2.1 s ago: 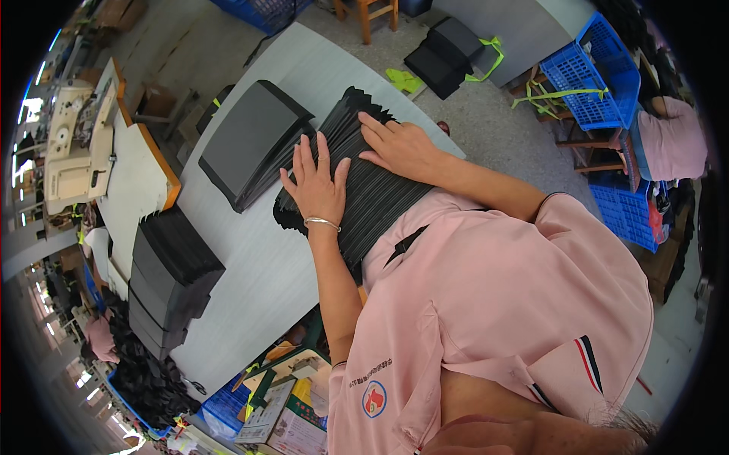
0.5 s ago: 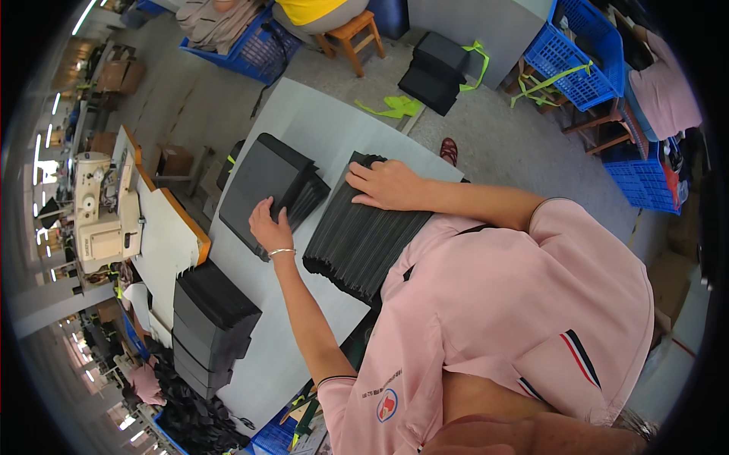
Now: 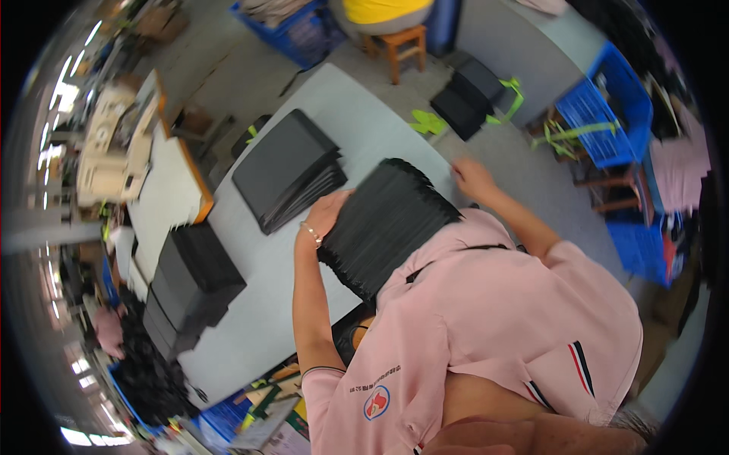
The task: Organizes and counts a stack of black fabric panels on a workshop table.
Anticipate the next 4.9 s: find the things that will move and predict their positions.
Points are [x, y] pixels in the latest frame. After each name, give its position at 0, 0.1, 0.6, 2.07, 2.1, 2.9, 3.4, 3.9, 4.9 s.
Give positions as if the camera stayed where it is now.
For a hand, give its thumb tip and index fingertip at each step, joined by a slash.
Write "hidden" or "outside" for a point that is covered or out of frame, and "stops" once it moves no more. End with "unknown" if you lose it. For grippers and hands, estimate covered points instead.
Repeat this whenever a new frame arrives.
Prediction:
stack of black fabric panels: [387, 225] [387, 230] [315, 271] [253, 345] stops
stack of black fabric panels: [478, 83] [478, 83] [478, 83] [478, 83] [478, 83] [478, 83] [475, 81] [473, 92] [501, 85]
left hand: [344, 195]/[351, 194] [345, 202]/[353, 202] [306, 288]/[291, 272] [261, 343]/[229, 340] [262, 342]/[230, 339] [471, 95]/[463, 97] [455, 98]/[462, 106] [456, 99]/[464, 102] [498, 121]/[499, 116]
right hand: [452, 184]/[450, 179] [458, 212]/[456, 210] [370, 248]/[360, 254] [404, 238]/[402, 243] [418, 221]/[416, 227] [507, 107]/[507, 108] [485, 85]/[491, 76] [483, 87]/[489, 75] [520, 38]/[493, 38]

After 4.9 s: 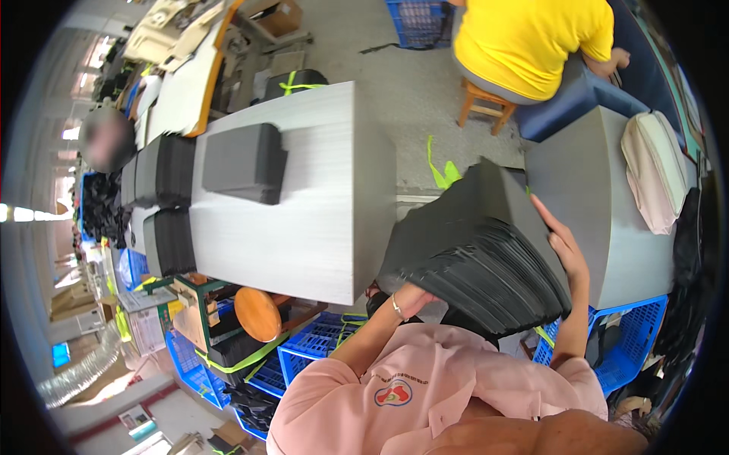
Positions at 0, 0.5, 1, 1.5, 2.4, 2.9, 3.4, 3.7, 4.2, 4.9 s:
stack of black fabric panels: [478, 250] [307, 268] [271, 258] stops
left hand: [440, 273]/[451, 267] [306, 311]/[319, 307] [277, 321]/[296, 306] [271, 243]/[254, 210] [281, 266]/[260, 215] unknown
right hand: [546, 240]/[534, 200] [282, 221]/[291, 214] [269, 219]/[283, 212] [282, 254]/[287, 228] [318, 310]/[309, 295] [309, 316]/[300, 303] [307, 313]/[299, 300] [306, 313]/[301, 304] [303, 312]/[300, 308] [300, 308]/[292, 292]

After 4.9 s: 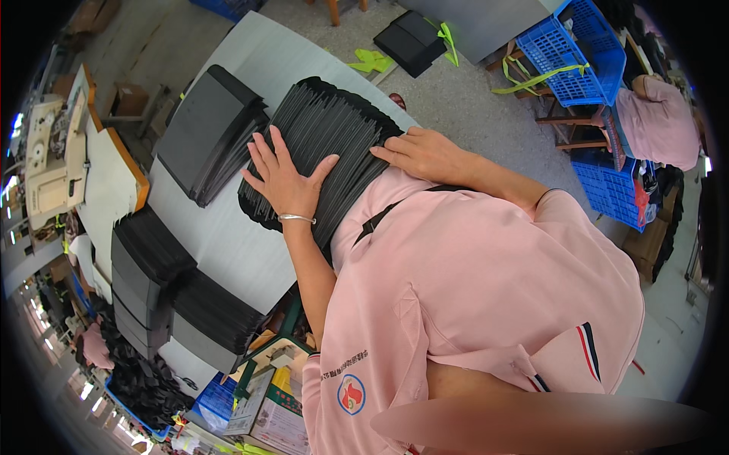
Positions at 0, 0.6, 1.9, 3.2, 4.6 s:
right hand: [401, 162]/[379, 152] [402, 162]/[387, 156] [394, 158]/[377, 148] [392, 160]/[372, 142] [387, 156]/[367, 143]

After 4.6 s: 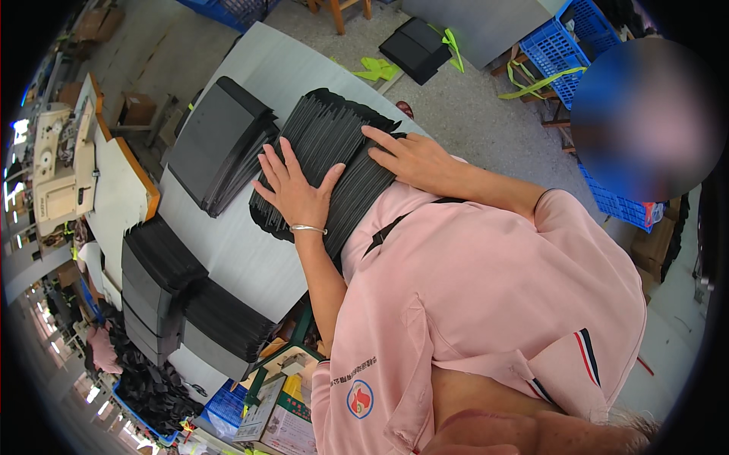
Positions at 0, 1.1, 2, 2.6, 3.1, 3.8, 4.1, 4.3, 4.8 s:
right hand: [397, 166]/[377, 154] [394, 162]/[366, 144] [387, 158]/[354, 132] [389, 158]/[362, 141] [389, 176]/[359, 134] [367, 172]/[361, 136] [366, 170]/[366, 140] [365, 171]/[358, 136] [357, 170]/[345, 128]

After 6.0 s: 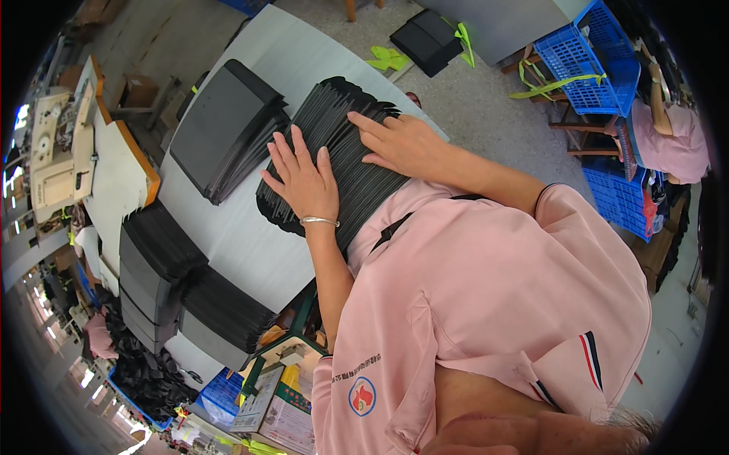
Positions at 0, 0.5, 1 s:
right hand: [371, 162]/[373, 139] [356, 163]/[343, 117] [358, 159]/[356, 128]

